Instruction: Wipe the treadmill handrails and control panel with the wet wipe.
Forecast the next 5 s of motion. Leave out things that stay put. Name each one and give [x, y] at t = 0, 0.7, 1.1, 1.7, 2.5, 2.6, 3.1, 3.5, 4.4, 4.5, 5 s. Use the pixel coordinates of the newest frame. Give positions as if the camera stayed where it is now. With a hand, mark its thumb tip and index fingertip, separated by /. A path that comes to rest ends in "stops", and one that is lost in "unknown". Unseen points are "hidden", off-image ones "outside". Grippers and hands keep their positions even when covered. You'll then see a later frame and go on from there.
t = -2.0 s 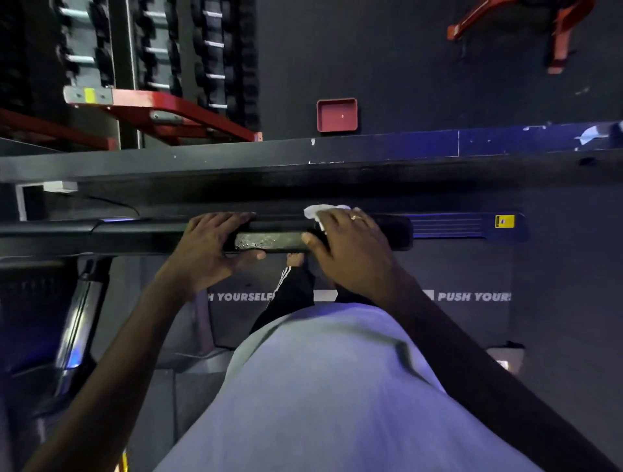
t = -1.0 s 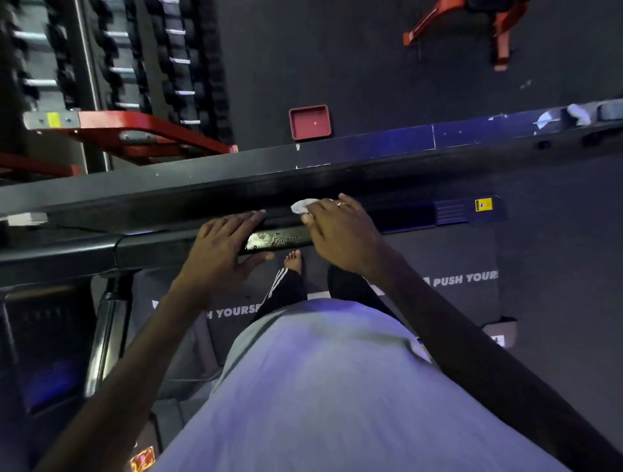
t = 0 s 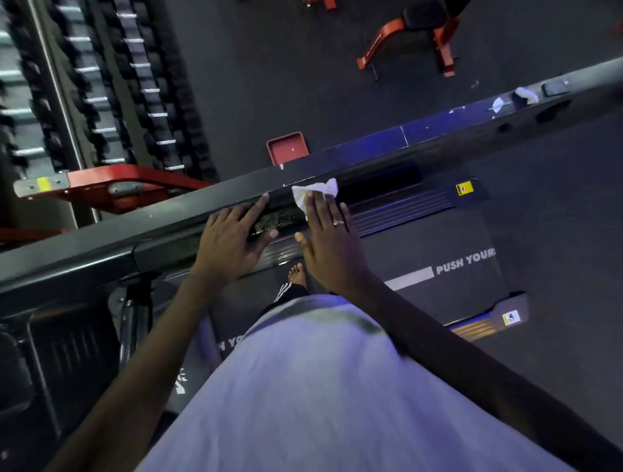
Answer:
white wet wipe: [314, 192] [345, 213] [350, 222] [346, 220] [337, 182] [298, 193] [293, 197] [311, 194] [295, 236] [298, 236] [291, 242]
left hand: [274, 231]/[262, 194] [275, 231]/[263, 197] [275, 232]/[262, 199] [267, 236]/[255, 203] [250, 236]/[237, 209] [247, 236]/[235, 210] [249, 239]/[235, 211] [249, 237]/[236, 210] [236, 231]/[235, 207] stops
right hand: [301, 235]/[314, 198] [310, 227]/[326, 217] [312, 236]/[327, 226] [313, 244]/[324, 228] [316, 247]/[319, 191] [297, 261]/[292, 203] [300, 264]/[293, 207] [299, 261]/[299, 203] [263, 254]/[279, 243] [260, 253]/[276, 241] [286, 257]/[283, 251]

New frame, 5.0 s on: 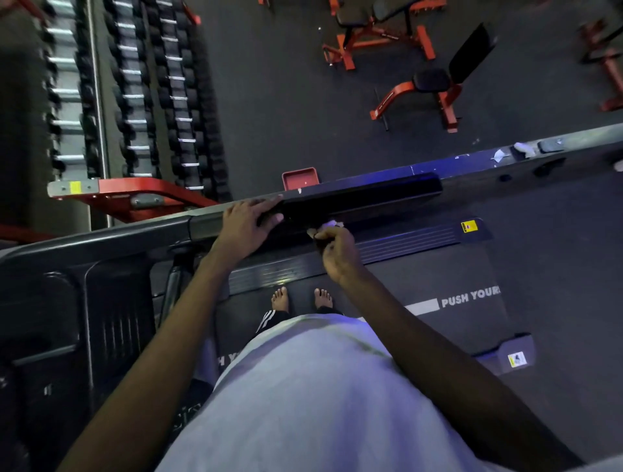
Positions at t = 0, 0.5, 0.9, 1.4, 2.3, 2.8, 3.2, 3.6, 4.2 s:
white wet wipe: [328, 227] [338, 204] [311, 196] [301, 192] [310, 196] [261, 199] [276, 191] [274, 205] [270, 202]
left hand: [280, 215]/[279, 197] [279, 217]/[276, 198] [270, 221]/[264, 201] [263, 219]/[260, 201] [262, 222]/[256, 202] [241, 226]/[233, 206] [230, 230]/[223, 205] [224, 233]/[216, 206] [222, 237]/[211, 210]
right hand: [320, 242]/[322, 231] [316, 258]/[331, 211] [302, 257]/[301, 207] [292, 241]/[294, 199] [307, 184]/[318, 195] [273, 193]/[270, 203] [277, 219]/[271, 197] [279, 250]/[273, 214] [266, 253]/[268, 209]

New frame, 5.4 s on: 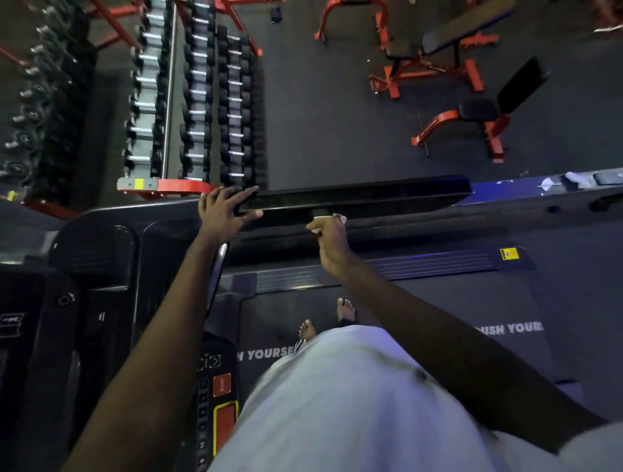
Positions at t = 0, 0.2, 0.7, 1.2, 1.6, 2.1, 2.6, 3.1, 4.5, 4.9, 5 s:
white wet wipe: [329, 220] [321, 225] [303, 223] [313, 192] [297, 187] [274, 194] [251, 207] [251, 211] [247, 190] [265, 187] [262, 190]
left hand: [260, 213]/[253, 188] [261, 213]/[254, 188] [252, 211]/[247, 187] [242, 214]/[237, 192] [231, 216]/[224, 193] [221, 222]/[214, 208] [226, 242]/[213, 244] [227, 242]/[213, 244] [242, 211]/[214, 230] [242, 218]/[212, 235] [239, 221]/[213, 235]
right hand: [304, 229]/[319, 221] [312, 232]/[321, 225] [307, 226]/[303, 222] [317, 213]/[312, 194] [295, 225]/[297, 188] [280, 237]/[268, 193] [283, 248]/[253, 218] [288, 252]/[257, 224] [259, 194]/[267, 198] [264, 187]/[272, 186] [262, 191]/[269, 201]

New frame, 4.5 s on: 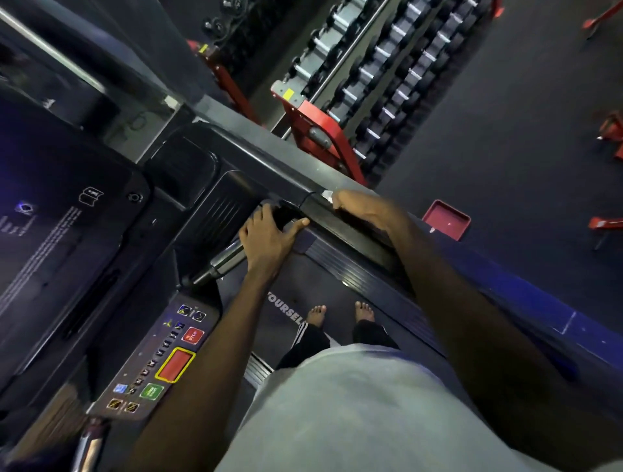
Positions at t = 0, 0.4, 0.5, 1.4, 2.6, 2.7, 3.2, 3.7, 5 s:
white wet wipe: [328, 197] [345, 207] [342, 205] [303, 221] [246, 235] [251, 228] [253, 223] [270, 237] [221, 259]
left hand: [306, 217]/[276, 211] [304, 219]/[274, 213] [301, 220]/[275, 213] [241, 263]/[229, 237] [215, 276]/[206, 259] [209, 280]/[202, 267] [206, 281]/[201, 266] [204, 280]/[201, 265] [191, 294]/[177, 264]
right hand: [334, 209]/[342, 214] [344, 206]/[351, 212] [340, 208]/[341, 219] [319, 253]/[308, 225] [266, 280]/[246, 236] [270, 275]/[249, 231] [264, 273]/[252, 226] [261, 255]/[260, 248] [241, 302]/[210, 263]

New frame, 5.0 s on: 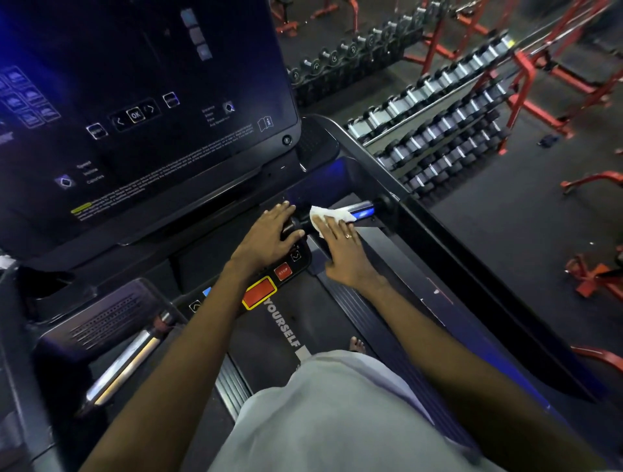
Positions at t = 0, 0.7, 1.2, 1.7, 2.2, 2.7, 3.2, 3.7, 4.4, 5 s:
white wet wipe: [330, 216] [318, 229] [313, 239] [336, 230] [364, 224] [373, 209] [374, 218] [300, 239] [285, 253] [244, 275]
left hand: [301, 232]/[291, 207] [292, 230]/[285, 208] [293, 230]/[285, 210] [293, 229]/[284, 210] [296, 229]/[291, 209] [298, 229]/[292, 210] [274, 236]/[262, 219] [252, 259]/[243, 245] [219, 285]/[219, 262] [184, 311]/[170, 285]
right hand: [328, 260]/[319, 215] [307, 272]/[313, 229] [311, 251]/[306, 241] [334, 247]/[332, 235] [367, 228]/[373, 222] [362, 216]/[362, 216] [367, 230]/[372, 212] [313, 249]/[304, 238] [280, 281]/[282, 248] [232, 320]/[232, 278]

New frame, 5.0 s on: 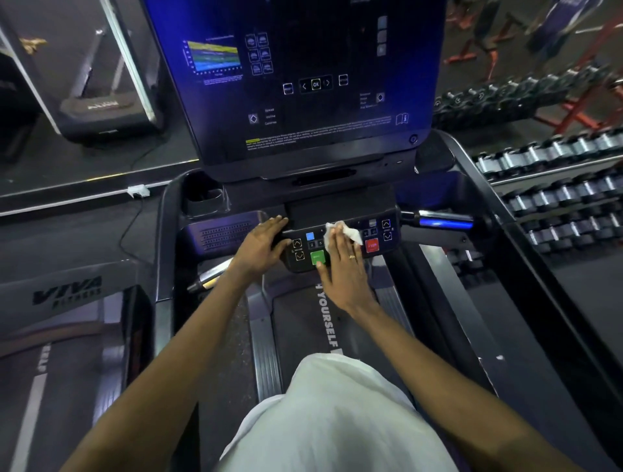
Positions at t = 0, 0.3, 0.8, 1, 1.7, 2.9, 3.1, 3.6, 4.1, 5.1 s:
white wet wipe: [343, 233] [333, 235] [298, 244] [294, 246] [390, 228] [336, 222] [309, 220] [282, 220] [271, 211] [301, 205]
left hand: [288, 243]/[283, 220] [280, 245]/[279, 222] [261, 245]/[263, 244] [258, 246]/[263, 245] [292, 244]/[266, 239] [288, 247]/[268, 243] [282, 253]/[267, 238] [270, 258]/[259, 248] [268, 259]/[252, 245] [278, 226]/[269, 215]
right hand: [320, 265]/[333, 231] [314, 268]/[326, 234] [289, 280]/[289, 243] [294, 284]/[287, 250] [359, 244]/[387, 226] [326, 251]/[330, 223] [298, 242]/[297, 221] [273, 240]/[272, 220] [260, 228]/[265, 226] [287, 213]/[287, 212]

